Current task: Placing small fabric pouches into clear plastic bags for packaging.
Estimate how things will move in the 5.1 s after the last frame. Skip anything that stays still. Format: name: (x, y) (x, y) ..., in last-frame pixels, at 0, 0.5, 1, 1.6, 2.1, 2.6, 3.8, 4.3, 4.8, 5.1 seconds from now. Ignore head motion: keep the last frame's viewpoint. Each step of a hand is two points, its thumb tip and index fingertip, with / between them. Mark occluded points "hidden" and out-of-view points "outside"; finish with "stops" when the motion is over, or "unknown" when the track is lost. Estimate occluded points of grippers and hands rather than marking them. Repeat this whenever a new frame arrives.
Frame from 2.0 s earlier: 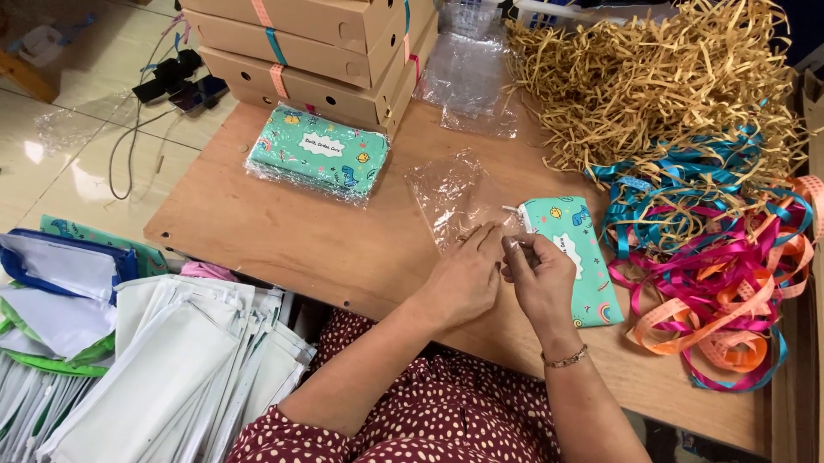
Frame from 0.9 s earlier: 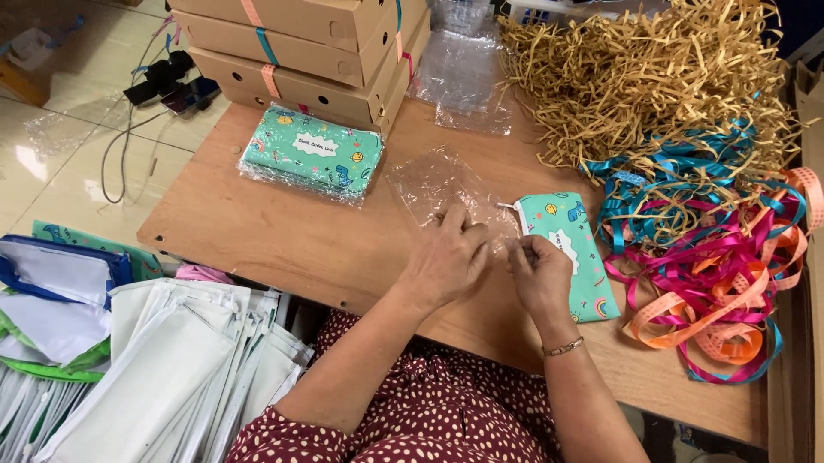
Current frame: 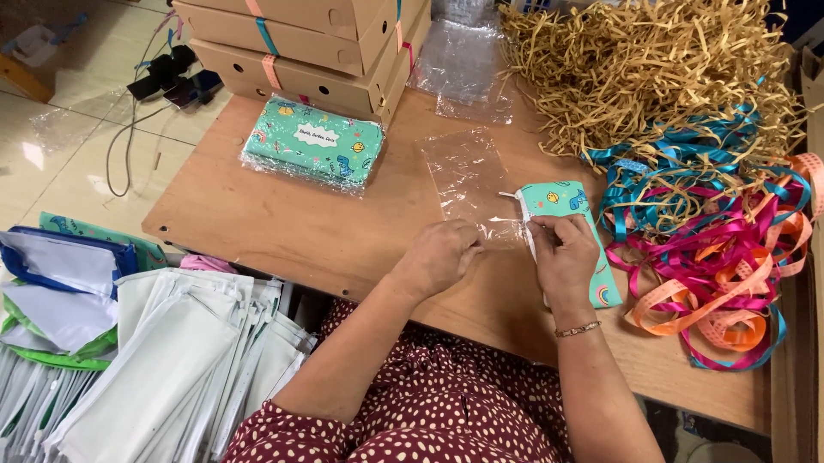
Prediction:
teal patterned fabric pouch: (573, 238) (573, 238) (573, 238) (573, 238) (573, 238) (573, 238) (534, 273) (532, 282) (519, 273) (519, 259)
clear plastic bag: (474, 188) (477, 186) (477, 185) (482, 183) (470, 192) (458, 189) (451, 163) (471, 138) (464, 132) (479, 130)
left hand: (480, 251)/(473, 249) (484, 261)/(466, 202) (484, 257)/(488, 234) (454, 244)/(451, 245) (451, 258)/(436, 260) (480, 240)/(476, 244) (494, 190)/(500, 171) (525, 206)/(533, 183) (526, 218)/(534, 207) (523, 237)/(535, 225)
right hand: (533, 223)/(537, 219) (519, 237)/(518, 228) (511, 239)/(510, 234) (522, 237)/(522, 232) (535, 230)/(533, 225) (519, 234)/(521, 222) (546, 283)/(565, 248) (537, 277)/(543, 243) (536, 268)/(571, 214) (538, 253)/(569, 198)

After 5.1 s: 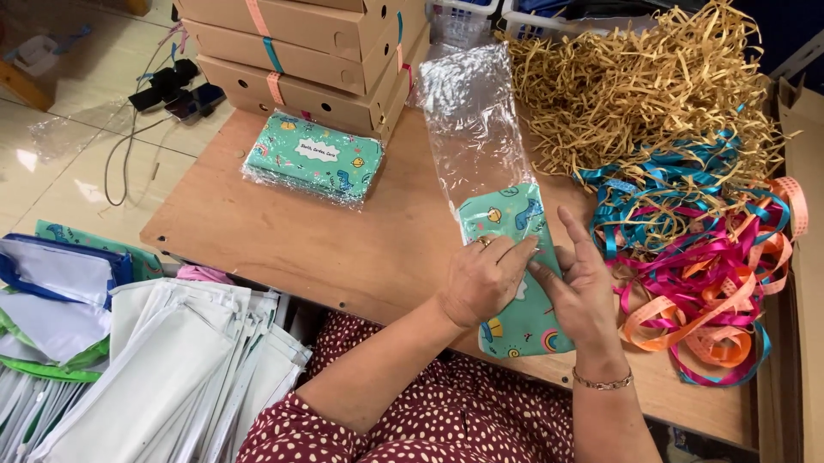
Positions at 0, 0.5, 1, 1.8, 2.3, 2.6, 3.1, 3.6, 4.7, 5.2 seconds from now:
teal patterned fabric pouch: (518, 273) (521, 252) (506, 218) (487, 233) (473, 223) (480, 226) (520, 250) (491, 254) (464, 239) (457, 240)
clear plastic bag: (479, 148) (521, 145) (545, 164) (477, 234) (475, 226) (485, 228) (527, 250) (505, 254) (473, 235) (469, 235)
left hand: (522, 251)/(533, 239) (506, 206)/(498, 207) (482, 231)/(475, 236) (479, 219)/(477, 208) (523, 245)/(504, 219) (518, 237)/(507, 209) (510, 247)/(488, 210) (478, 254)/(451, 218) (500, 264)/(481, 224) (505, 265)/(484, 222)
right hand: (536, 267)/(565, 215) (540, 260)/(568, 225) (513, 237)/(521, 238) (564, 247)/(578, 246) (524, 267)/(525, 262) (536, 258)/(542, 245) (587, 248)/(599, 242) (609, 251)/(618, 238) (483, 241)/(493, 217) (463, 211)/(472, 193)

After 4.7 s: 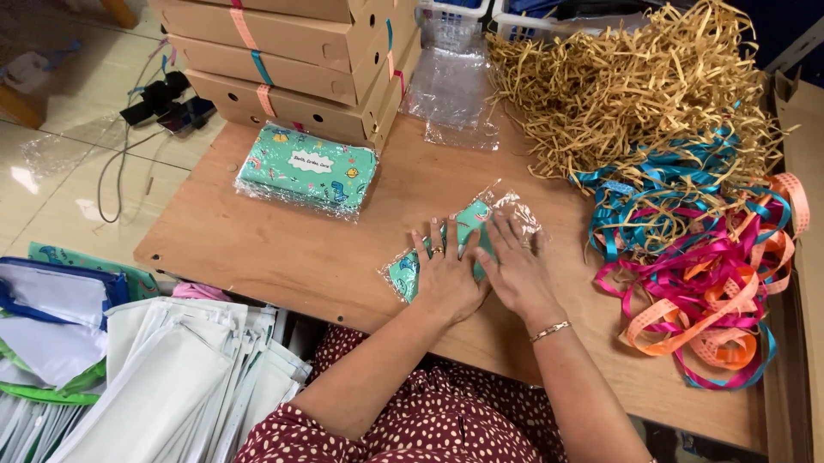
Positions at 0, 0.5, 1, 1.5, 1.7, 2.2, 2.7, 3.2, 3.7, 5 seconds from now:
teal patterned fabric pouch: (457, 247) (450, 248) (453, 256) (480, 281) (483, 286) (503, 259) (495, 241) (491, 249) (498, 239) (465, 271)
clear plastic bag: (466, 242) (463, 243) (457, 253) (482, 274) (486, 274) (508, 245) (502, 226) (491, 246) (498, 239) (468, 271)
left hand: (494, 272)/(474, 231) (500, 272)/(477, 228) (493, 247)/(457, 223) (485, 211)/(474, 211) (486, 202)/(477, 202) (509, 183)/(490, 168) (497, 165)/(490, 182) (472, 182)/(476, 197) (489, 196)/(486, 206) (480, 234)/(473, 202)
right hand: (476, 248)/(486, 223) (455, 218)/(464, 199) (544, 231)/(553, 230) (521, 224)/(541, 223) (531, 209)/(539, 222) (591, 195)/(589, 207) (635, 191)/(644, 189) (527, 241)/(539, 230) (554, 210)/(568, 210) (479, 245)/(494, 213)

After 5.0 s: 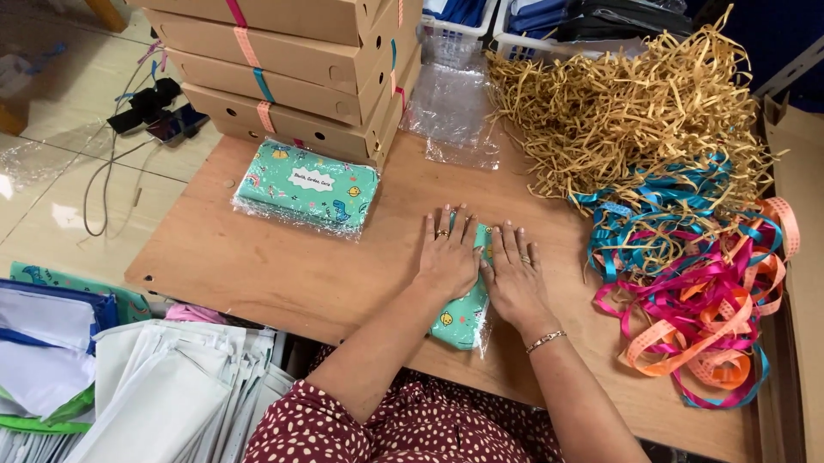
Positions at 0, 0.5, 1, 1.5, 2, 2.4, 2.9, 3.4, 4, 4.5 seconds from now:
teal patterned fabric pouch: (465, 289) (439, 285) (438, 284) (468, 305) (389, 237) (320, 175) (334, 192) (330, 195) (390, 203) (457, 174)
clear plastic bag: (467, 289) (442, 285) (440, 284) (468, 303) (391, 234) (320, 174) (335, 190) (331, 194) (391, 202) (457, 171)
teal patterned pouch in plastic wrap: (309, 185) (309, 185) (309, 185) (309, 185) (309, 185) hidden hidden hidden hidden (390, 196)
left hand: (480, 252)/(473, 219) (468, 233)/(440, 200) (473, 248)/(472, 218) (443, 255)/(436, 248) (345, 186)/(333, 186) (261, 143)/(247, 139) (296, 168)/(262, 155) (292, 170)/(267, 171) (269, 202)/(261, 199) (280, 189)/(261, 188)
right hand: (479, 263)/(493, 231) (455, 300)/(478, 266) (435, 326)/(456, 277) (481, 330)/(513, 309) (460, 250)/(465, 231) (388, 172)/(401, 159) (389, 177)/(401, 161) (374, 211)/(381, 214) (441, 208)/(447, 202) (484, 196)/(478, 178)

